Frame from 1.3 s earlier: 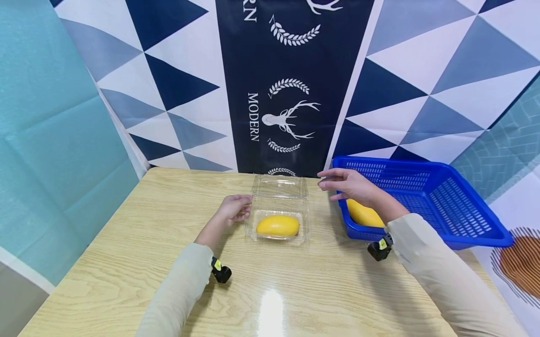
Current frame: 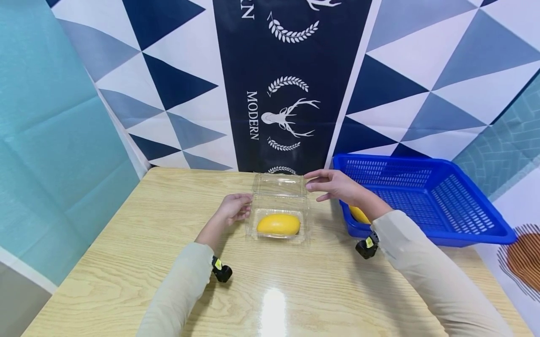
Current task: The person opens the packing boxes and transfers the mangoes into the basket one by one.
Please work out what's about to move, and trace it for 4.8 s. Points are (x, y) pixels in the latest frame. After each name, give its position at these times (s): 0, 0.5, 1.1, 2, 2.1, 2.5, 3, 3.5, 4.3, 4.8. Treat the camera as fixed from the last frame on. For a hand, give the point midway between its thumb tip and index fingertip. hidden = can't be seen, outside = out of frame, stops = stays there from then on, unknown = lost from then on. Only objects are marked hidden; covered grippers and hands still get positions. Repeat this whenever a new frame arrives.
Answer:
right hand: (314, 182) (309, 184) (303, 185) (294, 190) (294, 191) (289, 194) (285, 199) (281, 203) (279, 207) (278, 213)

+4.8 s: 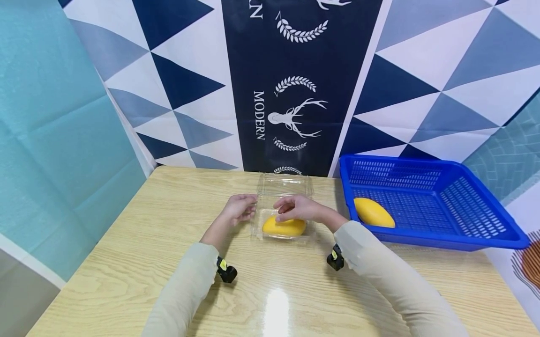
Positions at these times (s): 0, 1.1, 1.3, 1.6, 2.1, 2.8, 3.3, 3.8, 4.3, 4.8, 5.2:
yellow mango: (284, 226) (284, 223) (283, 223) (284, 223) (283, 222) (283, 216) (286, 212) (288, 210) (292, 206) (298, 201) (302, 197)
right hand: (284, 213) (283, 223) (282, 222) (282, 224) (281, 221) (282, 212) (285, 207) (288, 204) (293, 200) (298, 195) (302, 191)

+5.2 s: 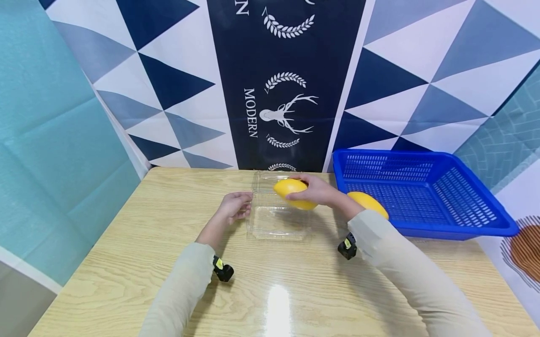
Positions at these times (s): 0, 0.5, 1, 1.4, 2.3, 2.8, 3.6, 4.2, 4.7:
yellow mango: (295, 194) (303, 189) (309, 186) (312, 186) (322, 182) (328, 181) (339, 179) (343, 178) (347, 179)
right hand: (296, 187) (303, 182) (309, 180) (313, 178) (323, 174) (329, 172) (341, 169) (346, 168) (350, 168)

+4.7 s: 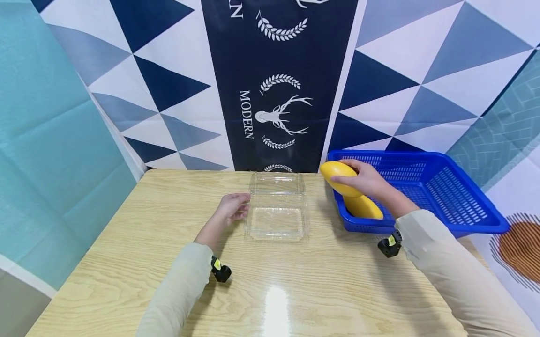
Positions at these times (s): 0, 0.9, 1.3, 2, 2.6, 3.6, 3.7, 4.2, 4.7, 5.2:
yellow mango: (342, 179) (350, 181) (354, 182) (361, 183) (369, 185) (378, 187) (379, 187) (383, 189) (385, 191) (388, 191)
right hand: (344, 169) (353, 169) (356, 170) (364, 171) (372, 173) (382, 176) (383, 176) (387, 178) (389, 179) (394, 179)

